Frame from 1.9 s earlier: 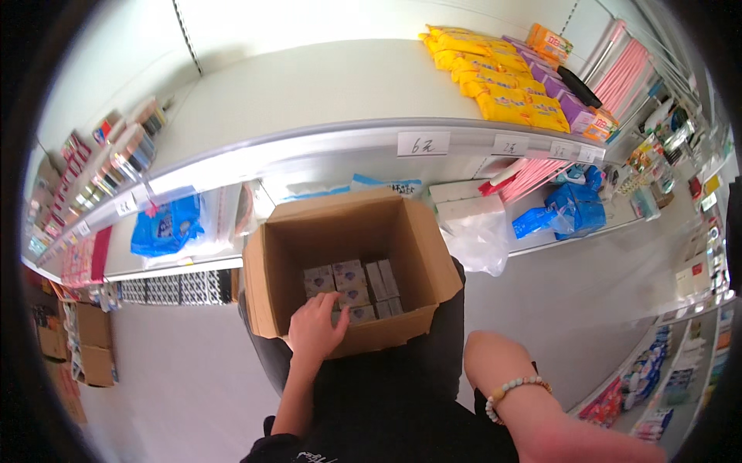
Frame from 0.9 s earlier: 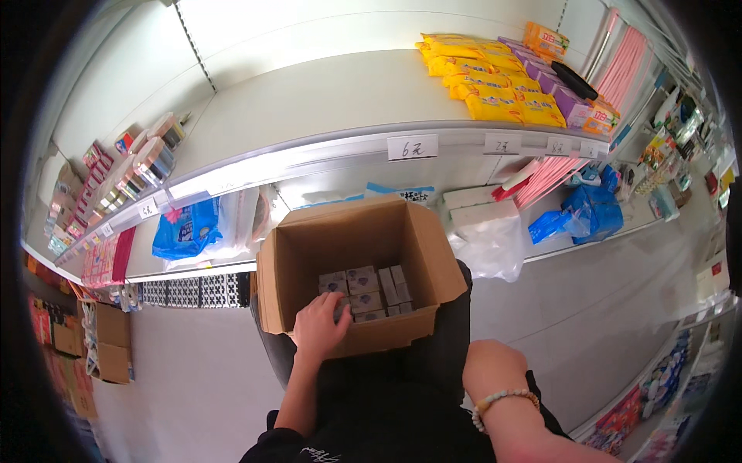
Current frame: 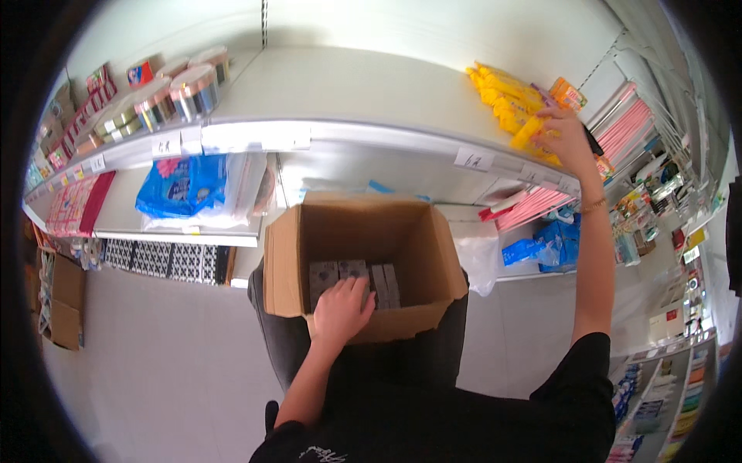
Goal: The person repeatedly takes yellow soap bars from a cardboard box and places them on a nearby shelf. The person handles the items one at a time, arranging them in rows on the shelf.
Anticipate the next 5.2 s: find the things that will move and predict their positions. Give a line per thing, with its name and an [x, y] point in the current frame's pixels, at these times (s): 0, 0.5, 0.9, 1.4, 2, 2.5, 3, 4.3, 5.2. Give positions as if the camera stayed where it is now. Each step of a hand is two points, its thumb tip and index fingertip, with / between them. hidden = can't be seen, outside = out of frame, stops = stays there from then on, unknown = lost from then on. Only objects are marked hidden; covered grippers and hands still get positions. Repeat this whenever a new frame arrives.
yellow soap packet: [530, 133] [379, 288] [383, 284] [378, 277] [374, 273] [371, 270] [348, 273] [324, 270] [324, 270]
left hand: [371, 294]/[365, 284] [384, 307]/[367, 289] [378, 293]/[363, 295] [373, 294]/[360, 285] [372, 296]/[366, 299] [373, 293]/[358, 297] [383, 303]/[365, 304] [371, 290]/[369, 271] [507, 120]/[481, 98]
right hand: [538, 139]/[543, 127] [400, 284]/[398, 274] [398, 303]/[382, 273] [399, 298]/[387, 288] [394, 294]/[392, 297] [391, 281]/[390, 287] [357, 277]/[366, 277] [374, 299]/[369, 293] [378, 293]/[378, 286]

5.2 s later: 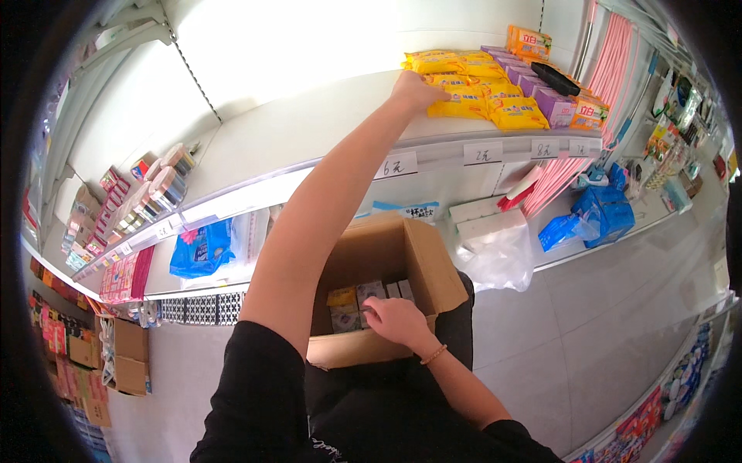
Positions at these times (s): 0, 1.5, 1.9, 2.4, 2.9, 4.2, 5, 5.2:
yellow soap packet: [458, 108] [362, 291] [372, 281] [377, 291] [381, 292] hidden [368, 289] [368, 289]
left hand: [452, 98]/[424, 86] [353, 310]/[361, 315] [355, 320]/[341, 325] [355, 319]/[343, 327] [354, 323]/[342, 331] [349, 263]/[348, 253] [427, 88]/[421, 92] [439, 90]/[431, 91]
right hand: [368, 314]/[369, 307] [376, 293]/[378, 297] [375, 283]/[378, 278] [375, 288]/[382, 291] [380, 292]/[386, 292] [377, 324]/[385, 319] [374, 318]/[388, 318] [373, 318]/[386, 317]

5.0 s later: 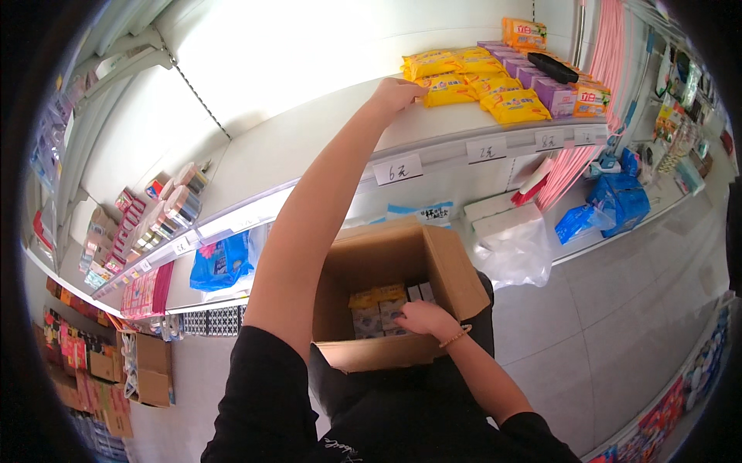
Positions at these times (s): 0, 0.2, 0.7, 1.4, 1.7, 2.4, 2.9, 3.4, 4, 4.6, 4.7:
yellow soap packet: [448, 94] [450, 93] [376, 86] [372, 309] [384, 295] [370, 311] [379, 291] [380, 308] [387, 313] [364, 311] [364, 311]
left hand: [431, 89]/[426, 94] [443, 91]/[436, 92] [368, 96]/[368, 83] [350, 304]/[349, 298] [359, 319]/[361, 317] [373, 329]/[377, 324] [362, 322]/[354, 322] [359, 323]/[350, 328] [360, 328]/[353, 330] [353, 310]/[350, 301] [360, 298]/[359, 286]
right hand: [395, 321]/[410, 320] [394, 320]/[407, 319] [393, 313]/[398, 304] [402, 306]/[392, 314] [417, 292]/[404, 302] [391, 332]/[389, 326] [397, 289]/[400, 286] [389, 315]/[382, 307] [396, 328]/[399, 322] [389, 309]/[391, 300] [396, 309]/[398, 300]

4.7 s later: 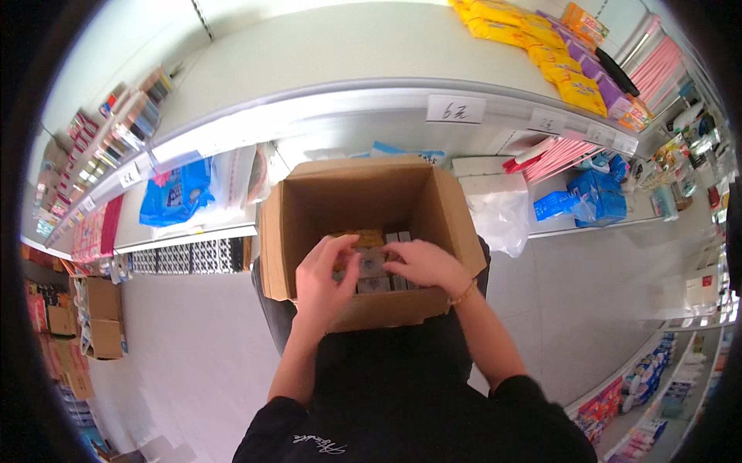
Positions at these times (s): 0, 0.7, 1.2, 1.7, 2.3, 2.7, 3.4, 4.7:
yellow soap packet: [582, 95] [582, 95] [570, 81] [503, 191] [382, 233] [361, 237] [371, 249] [371, 260]
left hand: [356, 256]/[357, 241] [524, 61]/[514, 42] [555, 79]/[538, 55] [456, 172]/[447, 158] [352, 237]/[377, 242] [364, 253]/[363, 262] [383, 249]/[372, 247] [383, 279]/[373, 270]
right hand: [385, 267]/[384, 255] [386, 263]/[386, 253] [388, 263]/[388, 252] [439, 235]/[422, 231] [388, 240]/[385, 260] [382, 218]/[375, 221] [378, 246]/[386, 238] [375, 267]/[367, 262]

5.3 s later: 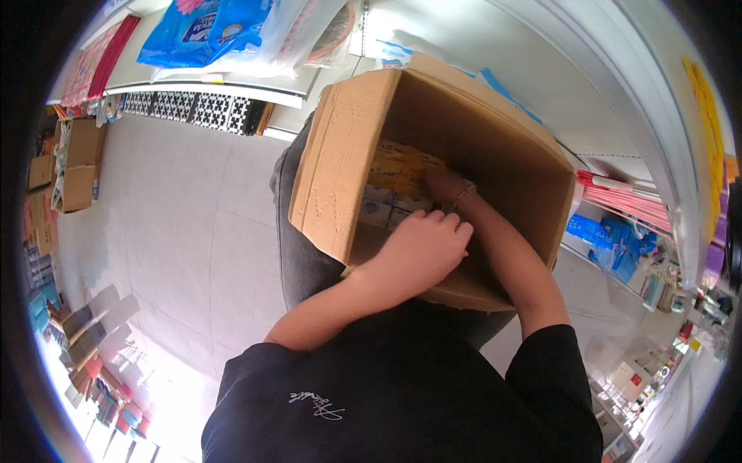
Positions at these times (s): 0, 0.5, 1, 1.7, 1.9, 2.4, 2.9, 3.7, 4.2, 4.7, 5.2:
yellow soap packet: [708, 209] [708, 209] [708, 209] [723, 205] [717, 266] [505, 242] [477, 257] [390, 175] [372, 192] [381, 183] [381, 183]
left hand: [458, 254]/[456, 237] [529, 230]/[555, 220] [699, 226]/[708, 208] [708, 201]/[729, 193] [686, 260]/[724, 267] [474, 273]/[484, 231] [454, 296]/[450, 279] [400, 211]/[397, 214] [398, 221]/[397, 222] [396, 208]/[397, 211] [515, 234]/[531, 219]
right hand: [422, 187]/[420, 180] [494, 233]/[494, 215] [491, 234]/[490, 228] [490, 236]/[487, 228] [548, 255]/[535, 226] [513, 261]/[498, 243] [478, 278]/[483, 239] [400, 196]/[400, 192] [379, 214]/[382, 209] [401, 196]/[410, 193] [506, 230]/[510, 227]

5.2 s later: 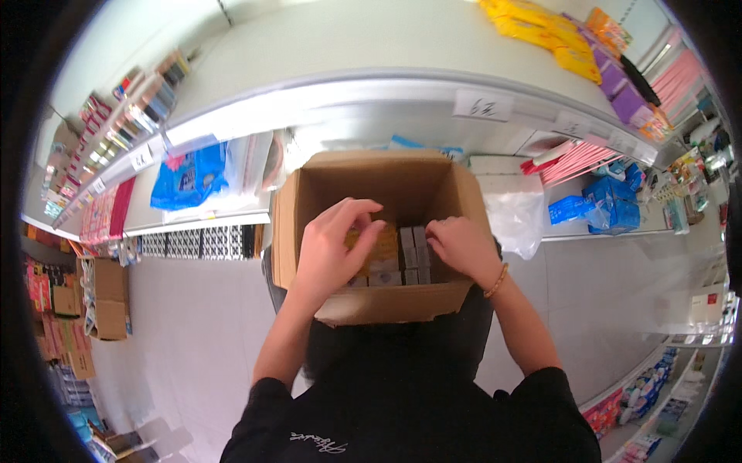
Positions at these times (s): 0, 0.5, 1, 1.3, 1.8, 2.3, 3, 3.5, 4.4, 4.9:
yellow soap packet: [525, 32] [525, 32] [525, 32] [522, 38] [540, 57] [467, 204] [394, 242] [380, 244] [387, 259] [386, 263]
left hand: [374, 222]/[375, 207] [518, 46]/[511, 30] [524, 59]/[506, 27] [523, 57]/[509, 30] [514, 64]/[536, 35] [430, 230]/[461, 195] [387, 268]/[385, 270] [373, 264]/[374, 258] [349, 260]/[344, 250] [356, 266]/[350, 255]
right hand: [428, 239]/[432, 235] [423, 238]/[425, 237] [417, 236]/[416, 233] [418, 235]/[417, 233] [421, 234]/[419, 232] [480, 211]/[468, 189] [412, 260]/[411, 236] [391, 273]/[392, 238] [396, 266]/[392, 252] [392, 268]/[403, 260]

